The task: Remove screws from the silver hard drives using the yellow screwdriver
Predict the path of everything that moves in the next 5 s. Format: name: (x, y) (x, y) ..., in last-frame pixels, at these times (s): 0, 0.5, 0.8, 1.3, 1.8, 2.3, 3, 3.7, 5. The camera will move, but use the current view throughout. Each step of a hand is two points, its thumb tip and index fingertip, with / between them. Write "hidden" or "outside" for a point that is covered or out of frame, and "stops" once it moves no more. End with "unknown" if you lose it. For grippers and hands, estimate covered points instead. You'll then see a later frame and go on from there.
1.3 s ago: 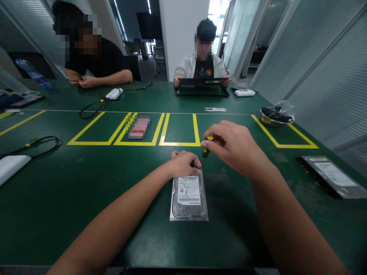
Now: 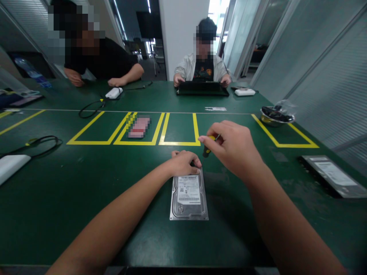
right hand: (201, 138)/(210, 142) (211, 141)/(207, 142) (217, 142)/(204, 138) (205, 141)/(214, 143) (203, 139)/(212, 142) (211, 140)/(206, 139) (208, 142)/(209, 139) (205, 136)/(216, 139) (207, 144)/(205, 145)

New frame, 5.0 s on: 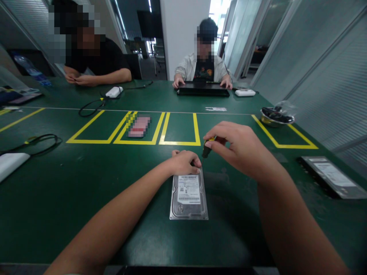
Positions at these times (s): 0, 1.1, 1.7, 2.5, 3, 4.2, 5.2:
left hand: (200, 171)/(199, 168) (199, 171)/(199, 168) (199, 171)/(199, 168) (199, 171)/(199, 168) (200, 171)/(193, 163) (174, 160)/(171, 158) (174, 161)/(171, 159)

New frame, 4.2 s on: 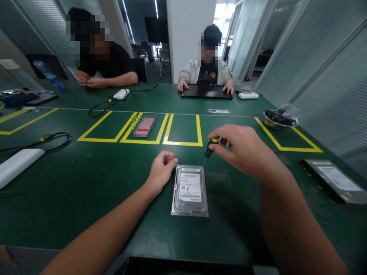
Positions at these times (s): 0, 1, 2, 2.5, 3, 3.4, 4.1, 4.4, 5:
yellow and black screwdriver: (209, 150) (209, 150) (209, 150) (214, 148) (220, 148) (224, 150) (224, 160) (227, 160) (229, 163)
left hand: (177, 159)/(174, 157) (177, 159)/(174, 157) (183, 165)/(180, 160) (187, 174)/(182, 162) (188, 177)/(182, 161) (188, 177)/(184, 163) (188, 177)/(184, 165) (188, 176)/(184, 165) (184, 170)/(184, 164)
right hand: (213, 145)/(210, 142) (215, 144)/(208, 139) (212, 145)/(207, 140) (219, 143)/(215, 136) (224, 149)/(227, 147) (226, 151)/(229, 150) (228, 167)/(230, 165) (228, 169)/(229, 164) (192, 231)/(188, 192)

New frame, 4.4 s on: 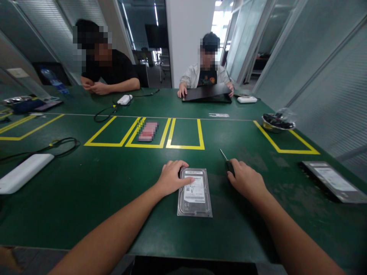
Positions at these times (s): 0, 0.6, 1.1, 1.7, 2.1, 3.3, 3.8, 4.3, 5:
silver hard drive: (194, 191) (194, 190) (195, 190) (197, 184) stops
left hand: (193, 179)/(188, 168) (188, 173)/(188, 167) (188, 174)/(188, 162) stops
right hand: (229, 171)/(231, 166) (199, 229)/(193, 194) (196, 221)/(191, 192) (199, 211)/(194, 184) (212, 202)/(207, 186) unknown

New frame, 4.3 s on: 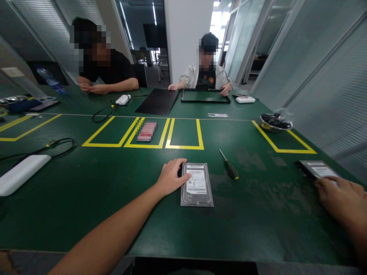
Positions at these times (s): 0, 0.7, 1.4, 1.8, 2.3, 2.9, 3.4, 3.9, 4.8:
left hand: (189, 174)/(187, 162) (191, 176)/(186, 160) (187, 175)/(186, 160) (186, 175)/(186, 160) (188, 174)/(186, 159) (184, 166)/(184, 168) (191, 175)/(192, 173) (191, 175)/(192, 175) (188, 171)/(190, 170)

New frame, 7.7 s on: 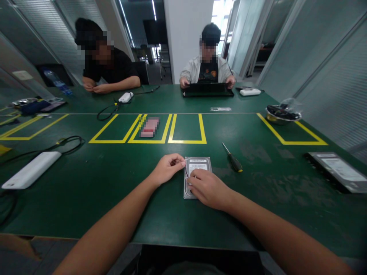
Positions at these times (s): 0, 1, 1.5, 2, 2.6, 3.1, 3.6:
left hand: (186, 163)/(185, 165) (187, 176)/(188, 176) (187, 177)/(187, 178) (187, 176)/(187, 177) stops
right hand: (190, 186)/(188, 185) (192, 188)/(191, 188) (193, 188)/(191, 188) (193, 188)/(191, 188) (194, 188)/(193, 190) (207, 168)/(208, 171) (232, 159)/(237, 157)

